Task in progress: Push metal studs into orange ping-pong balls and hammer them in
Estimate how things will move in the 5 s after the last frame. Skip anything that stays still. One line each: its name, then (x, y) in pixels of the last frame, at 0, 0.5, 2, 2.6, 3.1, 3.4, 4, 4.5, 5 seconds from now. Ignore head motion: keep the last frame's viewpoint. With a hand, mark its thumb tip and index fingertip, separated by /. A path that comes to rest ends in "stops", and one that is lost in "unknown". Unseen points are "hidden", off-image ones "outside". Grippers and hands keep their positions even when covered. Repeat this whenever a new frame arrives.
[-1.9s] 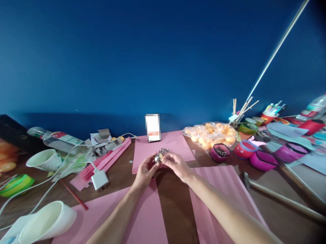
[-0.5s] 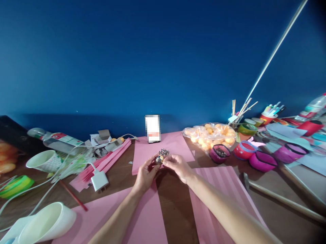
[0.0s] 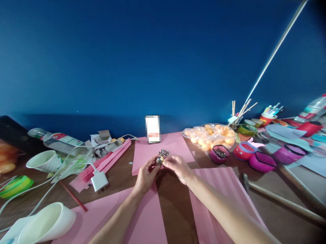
right hand: (164, 163)/(165, 163) (165, 162)/(166, 158) (162, 163)/(160, 157) (161, 166)/(160, 158) (157, 171)/(158, 162) (157, 172)/(157, 161) (158, 170)/(158, 159) (158, 170)/(158, 159) (159, 168)/(159, 157)

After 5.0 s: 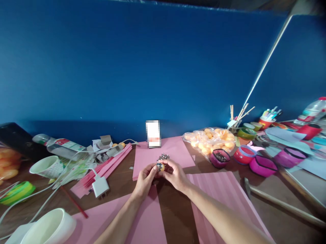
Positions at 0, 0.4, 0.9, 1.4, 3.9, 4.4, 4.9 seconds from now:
metal-studded orange ping-pong ball: (160, 167) (160, 165) (159, 165) (157, 165) (175, 194) (168, 181) (158, 167)
left hand: (158, 167)/(162, 163) (159, 168)/(158, 159) (160, 168)/(160, 160) (159, 167)/(161, 166) (180, 201)/(180, 197) (171, 182)/(176, 183) (158, 168)/(161, 163)
right hand: (159, 173)/(159, 161) (163, 168)/(163, 161) (163, 168)/(162, 163) (169, 159)/(165, 159) (257, 205)/(250, 195) (169, 160)/(162, 155) (169, 157)/(163, 154)

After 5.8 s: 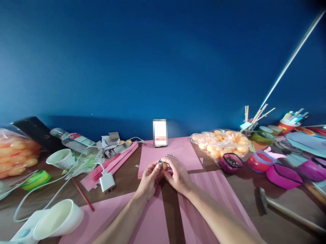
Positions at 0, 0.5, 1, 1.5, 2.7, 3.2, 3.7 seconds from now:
left hand: (160, 165)/(163, 162) (160, 165)/(166, 162) (160, 167)/(166, 170) (160, 166)/(166, 165) unknown

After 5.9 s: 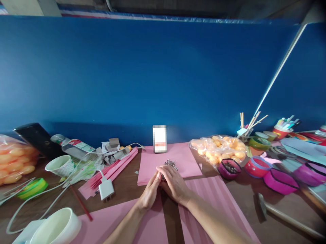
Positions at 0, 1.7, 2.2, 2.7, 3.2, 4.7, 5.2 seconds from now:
right hand: (161, 181)/(157, 168) (161, 183)/(157, 168) (163, 181)/(160, 168) (160, 183)/(157, 170) (161, 182)/(158, 170) (167, 175)/(160, 170) (168, 175)/(160, 168)

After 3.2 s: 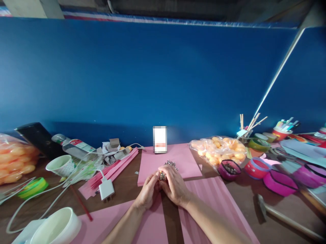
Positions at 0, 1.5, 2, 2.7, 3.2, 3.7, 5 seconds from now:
metal-studded orange ping-pong ball: (163, 176) (164, 178) (164, 177) (160, 173) (167, 182) (173, 191) (177, 190)
left hand: (160, 173)/(166, 171) (166, 178)/(170, 171) (167, 179)/(169, 172) (158, 168)/(168, 167) (167, 175)/(175, 177) (174, 180)/(182, 186) (176, 184)/(183, 190)
right hand: (162, 182)/(159, 170) (167, 176)/(160, 171) (168, 175)/(160, 168) (173, 171)/(172, 157) (175, 174)/(176, 155) (174, 180)/(175, 155) (242, 193)/(237, 182)

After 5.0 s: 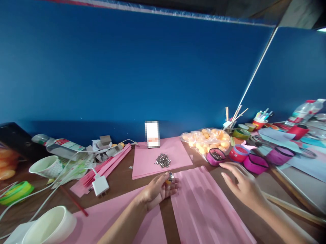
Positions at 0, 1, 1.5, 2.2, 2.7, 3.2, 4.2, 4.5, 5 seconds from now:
metal-studded orange ping-pong ball: (170, 178) (159, 166) (157, 164) (158, 164) (159, 165) (159, 166) (160, 167) stops
wooden-handled hammer: (273, 199) (251, 192) (241, 188) (166, 178) (170, 176) (168, 178) (172, 178) stops
left hand: (168, 173)/(175, 178) (157, 166)/(160, 158) (156, 167)/(155, 160) (157, 168)/(157, 161) (156, 167)/(158, 162) (157, 167)/(157, 165) (159, 170)/(158, 159) (159, 170)/(159, 162) (161, 171)/(159, 161)

